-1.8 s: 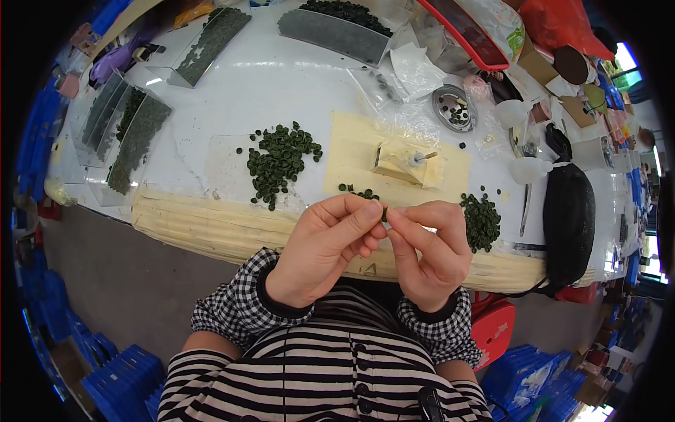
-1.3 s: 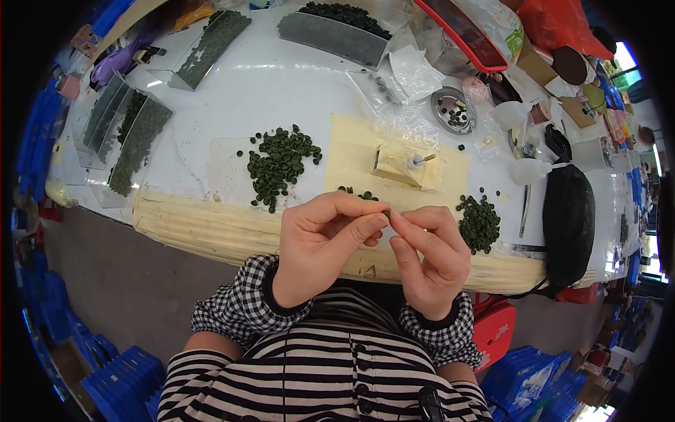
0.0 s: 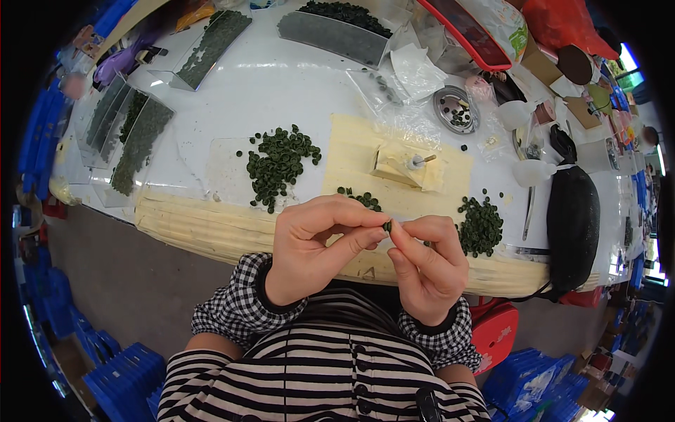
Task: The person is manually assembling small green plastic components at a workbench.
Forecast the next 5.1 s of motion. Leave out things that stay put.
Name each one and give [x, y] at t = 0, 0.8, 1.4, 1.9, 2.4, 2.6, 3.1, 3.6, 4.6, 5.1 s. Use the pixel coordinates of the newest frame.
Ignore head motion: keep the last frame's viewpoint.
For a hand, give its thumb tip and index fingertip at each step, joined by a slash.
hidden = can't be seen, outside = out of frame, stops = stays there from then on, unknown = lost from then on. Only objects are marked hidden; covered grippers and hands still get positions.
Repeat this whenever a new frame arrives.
left hand: [372, 235]/[383, 218] [366, 234]/[377, 222] [365, 235]/[375, 223] [366, 238]/[377, 225] [367, 236]/[375, 223] [366, 233]/[376, 221] [365, 233]/[377, 223] [354, 223]/[378, 214] [370, 230]/[375, 207] [372, 235]/[372, 215]

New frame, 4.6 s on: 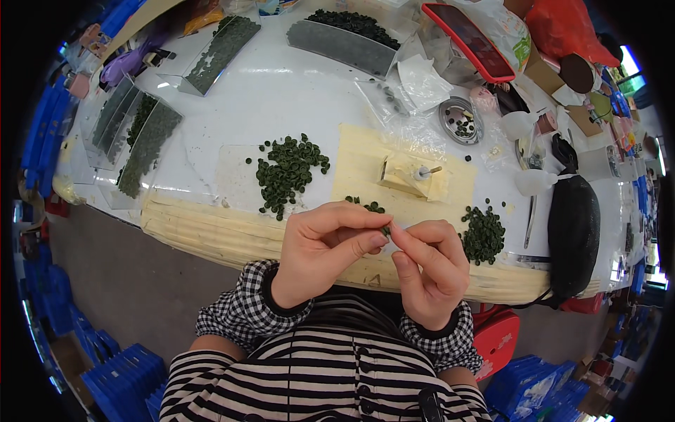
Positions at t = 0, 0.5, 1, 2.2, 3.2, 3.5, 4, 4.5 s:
small green plastic button: [386, 230] [386, 231] [385, 232] [434, 252] hidden hidden hidden hidden
left hand: [377, 239]/[382, 216] [379, 244]/[379, 224] [378, 242]/[381, 222] [303, 201]/[304, 186] [307, 195]/[308, 186] [324, 202]/[350, 181] [347, 207]/[361, 191] [367, 237]/[377, 219]

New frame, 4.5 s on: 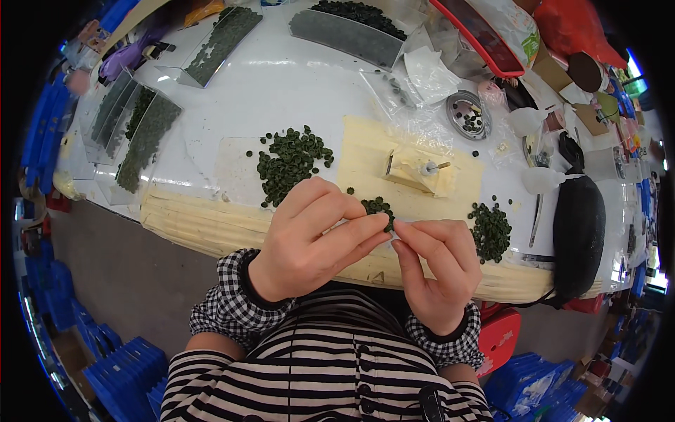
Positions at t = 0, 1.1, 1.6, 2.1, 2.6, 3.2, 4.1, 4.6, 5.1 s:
small green plastic button: hidden hidden hidden hidden [305, 168] [347, 191] [369, 192] [386, 214] [387, 213]
glue needle with tan handle: [441, 167] [441, 167] [441, 167] [441, 167] [443, 165] [443, 166] [454, 166] [421, 211] [416, 206]
left hand: [371, 233]/[382, 215] [349, 222]/[364, 206] [313, 183]/[315, 173] [309, 187]/[306, 179] [298, 177]/[296, 168] [332, 177]/[359, 176] [355, 194]/[380, 176] [373, 215]/[395, 202] [374, 213]/[396, 200]
right hand: [400, 241]/[402, 222] [449, 378]/[470, 352] outside/[486, 415] [475, 263]/[483, 260] [455, 170]/[462, 155] [453, 170]/[458, 161] [465, 174]/[474, 166] [440, 199]/[440, 192] [432, 194]/[429, 189]

